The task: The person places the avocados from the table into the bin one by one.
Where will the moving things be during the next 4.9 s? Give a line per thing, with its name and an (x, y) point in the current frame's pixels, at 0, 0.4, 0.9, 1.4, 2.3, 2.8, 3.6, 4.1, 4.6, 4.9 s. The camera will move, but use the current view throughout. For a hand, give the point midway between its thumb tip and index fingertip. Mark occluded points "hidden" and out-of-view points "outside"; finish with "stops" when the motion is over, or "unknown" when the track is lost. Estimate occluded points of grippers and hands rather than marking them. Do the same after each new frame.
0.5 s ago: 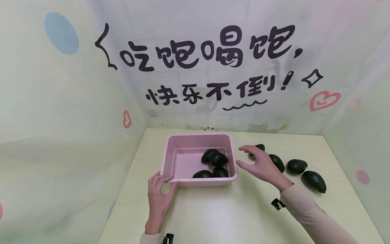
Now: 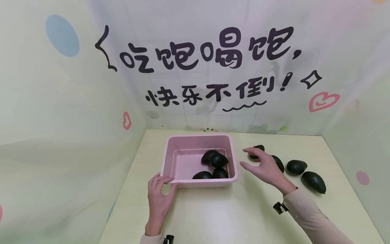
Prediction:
right hand: (237, 157) (241, 157) (249, 156) (255, 157) (265, 159) (274, 160) (287, 165) (297, 168) (304, 170) (308, 173)

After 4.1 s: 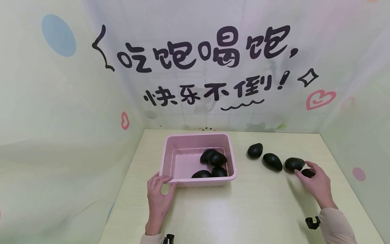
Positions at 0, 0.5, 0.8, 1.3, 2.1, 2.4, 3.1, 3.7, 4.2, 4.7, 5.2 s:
large dark green avocado: (312, 178) (312, 178) (315, 177) (317, 178) (317, 177) (315, 173) (312, 171) (310, 170) (307, 169) (305, 167) (301, 165)
right hand: (295, 166) (302, 168) (306, 171) (311, 174) (312, 174) (310, 171) (306, 170) (303, 168) (299, 168) (297, 165) (294, 164)

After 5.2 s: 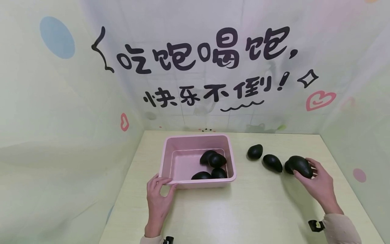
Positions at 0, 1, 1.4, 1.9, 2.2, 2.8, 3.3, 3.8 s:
large dark green avocado: (301, 167) (297, 164) (294, 163) (291, 161) (288, 160) (282, 160) (278, 160) (274, 159)
right hand: (294, 166) (290, 163) (288, 160) (284, 160) (281, 159) (275, 159) (271, 159) (267, 159)

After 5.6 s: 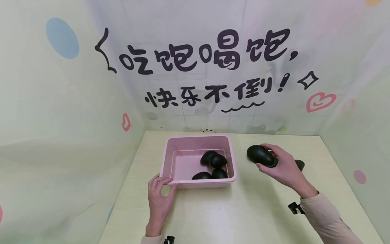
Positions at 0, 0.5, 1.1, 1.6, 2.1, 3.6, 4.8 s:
large dark green avocado: (261, 155) (256, 154) (248, 152) (242, 152) (233, 152) (212, 166) (186, 171)
right hand: (253, 155) (248, 153) (240, 152) (234, 152) (225, 154) (207, 156) (240, 144)

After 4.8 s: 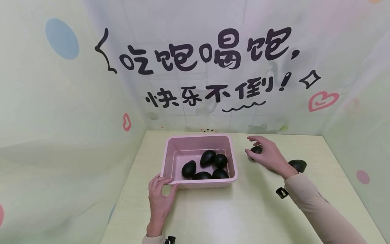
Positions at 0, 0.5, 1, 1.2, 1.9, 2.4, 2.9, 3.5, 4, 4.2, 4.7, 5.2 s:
right hand: (241, 144) (254, 146) (260, 151) (262, 152) (266, 157) (267, 159) (266, 160) (268, 161) (269, 160) (269, 159) (269, 158) (267, 156)

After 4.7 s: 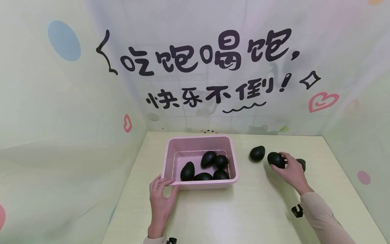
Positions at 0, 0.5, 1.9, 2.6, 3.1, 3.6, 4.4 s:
dark green avocado: (277, 161) (275, 159) (267, 153) (263, 151) (257, 147) (250, 146) (242, 146)
right hand: (270, 159) (268, 157) (260, 153) (256, 149) (251, 146) (243, 145) (234, 146)

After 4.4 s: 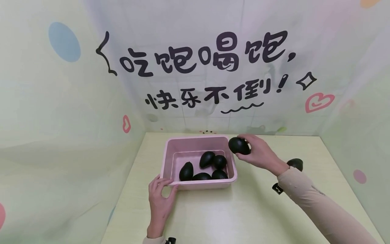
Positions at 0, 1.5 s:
dark green avocado: (239, 146) (214, 151)
right hand: (232, 145) (205, 150)

